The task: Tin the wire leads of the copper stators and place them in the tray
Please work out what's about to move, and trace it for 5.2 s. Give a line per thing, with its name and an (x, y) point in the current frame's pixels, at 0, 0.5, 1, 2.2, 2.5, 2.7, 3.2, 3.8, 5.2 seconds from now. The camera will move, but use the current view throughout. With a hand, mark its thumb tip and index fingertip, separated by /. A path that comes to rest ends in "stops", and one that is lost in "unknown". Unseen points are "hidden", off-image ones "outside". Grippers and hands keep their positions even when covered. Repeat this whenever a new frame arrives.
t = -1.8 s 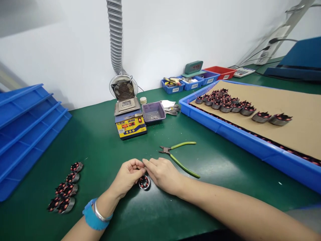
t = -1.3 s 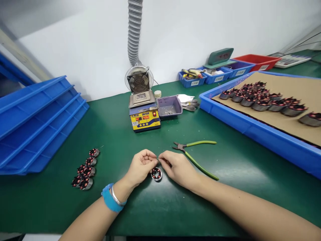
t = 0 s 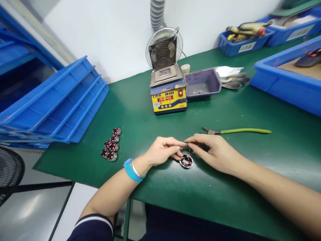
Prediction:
copper-wound stator: (186, 161) (186, 162) (188, 163) (179, 159) (179, 159) (179, 160) (178, 159) (178, 159) (176, 164)
left hand: (187, 148)/(187, 146) (188, 146)/(178, 145) (188, 148)/(183, 146) (183, 142)/(178, 145) (183, 143)/(179, 146) (182, 143)/(179, 147) (184, 144)/(179, 146) (185, 143)/(179, 147) (183, 150)/(179, 151)
right hand: (189, 143)/(184, 145) (186, 145)/(183, 150) (187, 144)/(188, 151) (180, 142)/(181, 144) (182, 140)/(184, 143) (186, 138)/(182, 138) (185, 142)/(186, 147) (186, 144)/(181, 146) (185, 151)/(183, 152)

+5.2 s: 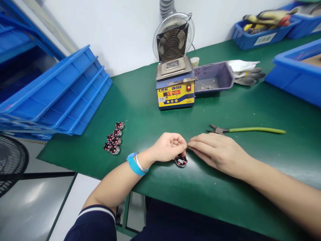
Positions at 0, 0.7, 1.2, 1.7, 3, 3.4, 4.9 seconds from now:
copper-wound stator: (181, 161) (180, 161) (180, 161) (180, 161) (181, 158) (182, 159) (171, 43)
left hand: (190, 146)/(185, 147) (188, 148)/(185, 148) (188, 148)/(185, 148) (188, 148)/(185, 149) (184, 139)/(177, 141) (180, 149)/(171, 148) (177, 131)/(172, 130)
right hand: (192, 148)/(189, 148) (191, 147)/(188, 150) (192, 148)/(188, 150) (193, 149)/(190, 150) (180, 164)/(178, 155) (181, 164)/(178, 155) (162, 45)/(173, 45)

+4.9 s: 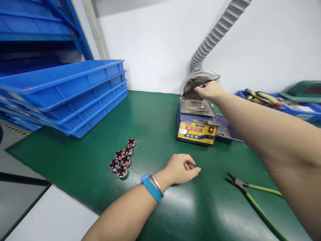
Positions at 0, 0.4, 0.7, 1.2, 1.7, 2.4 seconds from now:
copper-wound stator: (202, 88) (199, 91) (205, 85) (207, 87) (234, 86) (249, 115)
right hand: (195, 87)/(201, 90) (191, 91)/(198, 93) (197, 86)/(204, 88) (198, 89)/(204, 90) (230, 78)/(229, 87) (245, 126)/(232, 108)

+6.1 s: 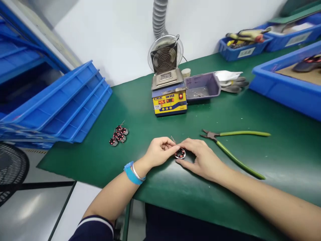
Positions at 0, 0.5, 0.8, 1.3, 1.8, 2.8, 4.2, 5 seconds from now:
copper-wound stator: (180, 153) (180, 158) (179, 159) (178, 164) (178, 163) (178, 166) stops
left hand: (184, 146)/(177, 149) (178, 148)/(169, 141) (190, 165)/(179, 143) (182, 151)/(175, 151) (180, 148)/(175, 150) (181, 154)/(176, 149) stops
right hand: (177, 158)/(177, 152) (178, 152)/(179, 145) (177, 145)/(177, 138) (176, 154)/(175, 139) (181, 152)/(174, 142) (184, 153)/(177, 148) (183, 153)/(178, 150) (182, 152)/(180, 150)

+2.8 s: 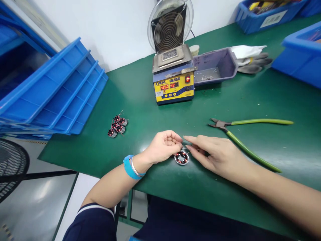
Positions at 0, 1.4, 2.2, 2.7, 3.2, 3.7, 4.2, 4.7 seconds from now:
right hand: (190, 145)/(182, 140) (189, 145)/(183, 142) (188, 144)/(185, 141) (187, 145)/(183, 143) (189, 147)/(186, 150) (189, 146)/(185, 149) (186, 145)/(183, 145) (183, 143)/(186, 147)

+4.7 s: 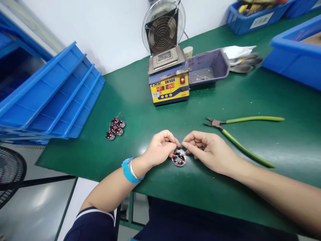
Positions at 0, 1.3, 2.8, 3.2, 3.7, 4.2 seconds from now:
copper-wound stator: (179, 159) (180, 158) (179, 159) (179, 161) (179, 164) (179, 167)
left hand: (183, 145)/(175, 142) (186, 141)/(181, 144) (191, 142)/(182, 146) (191, 145)/(182, 147) (192, 151)/(184, 151) (191, 155)/(183, 154)
right hand: (179, 143)/(183, 147) (185, 141)/(181, 140) (190, 141)/(185, 145) (189, 144)/(186, 147) (188, 147)/(188, 150) (186, 149)/(191, 158)

